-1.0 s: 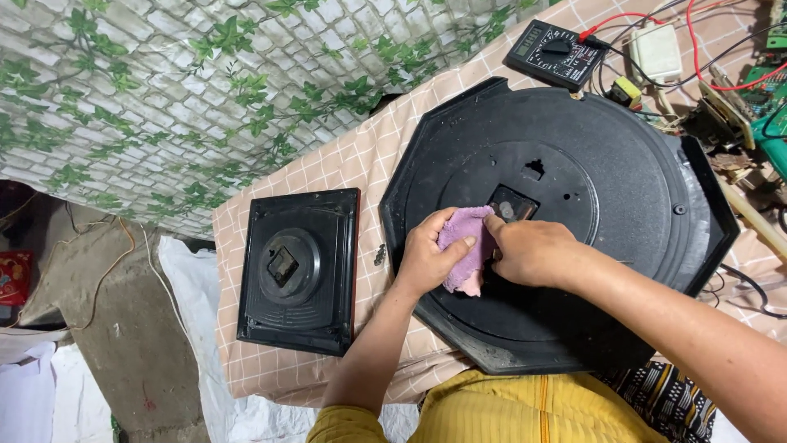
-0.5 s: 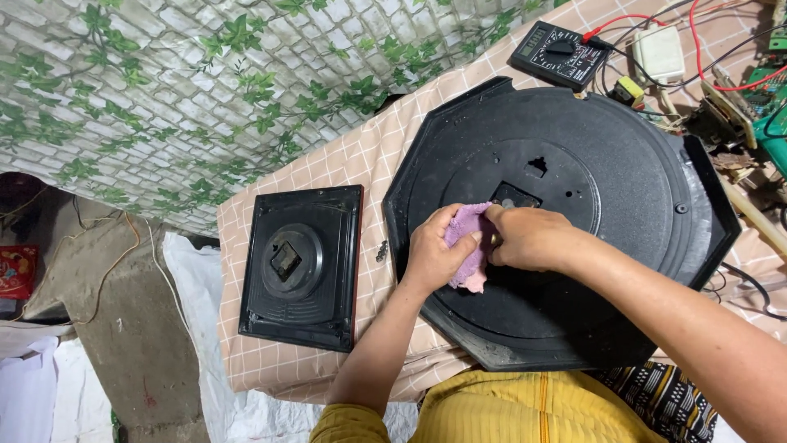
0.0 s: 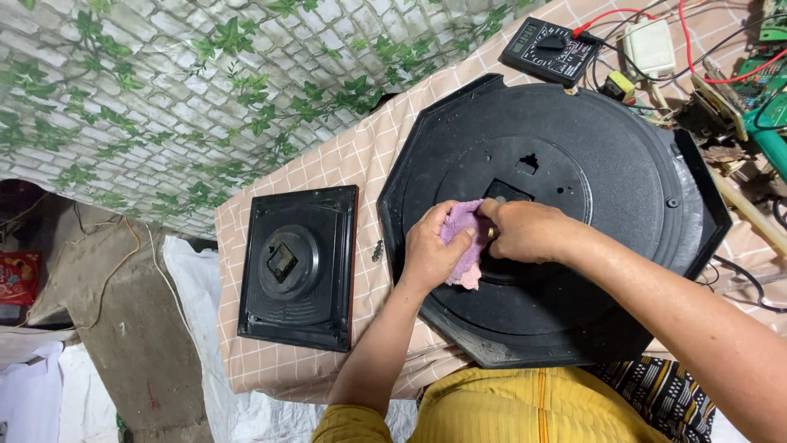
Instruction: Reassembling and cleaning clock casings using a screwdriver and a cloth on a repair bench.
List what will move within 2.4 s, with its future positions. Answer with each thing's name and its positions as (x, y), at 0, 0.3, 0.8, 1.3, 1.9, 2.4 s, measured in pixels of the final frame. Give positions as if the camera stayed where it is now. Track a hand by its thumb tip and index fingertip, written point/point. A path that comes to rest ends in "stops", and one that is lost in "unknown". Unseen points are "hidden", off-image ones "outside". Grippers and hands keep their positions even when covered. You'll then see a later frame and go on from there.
purple cleaning cloth: (464, 241) (464, 240) (465, 239) (452, 233) (430, 229) (446, 217)
screwdriver with yellowish handle: (492, 233) (492, 238) (501, 245) (510, 253) (653, 331) hidden
left hand: (470, 231)/(460, 204) (471, 235)/(462, 207) (471, 233)/(461, 206) (450, 224)/(448, 206) (422, 215)/(422, 208) (439, 201)/(435, 203)
right hand: (492, 252)/(485, 214) (490, 260)/(486, 225) (490, 250)/(489, 224) (508, 262)/(511, 243) (637, 331)/(635, 289) unknown

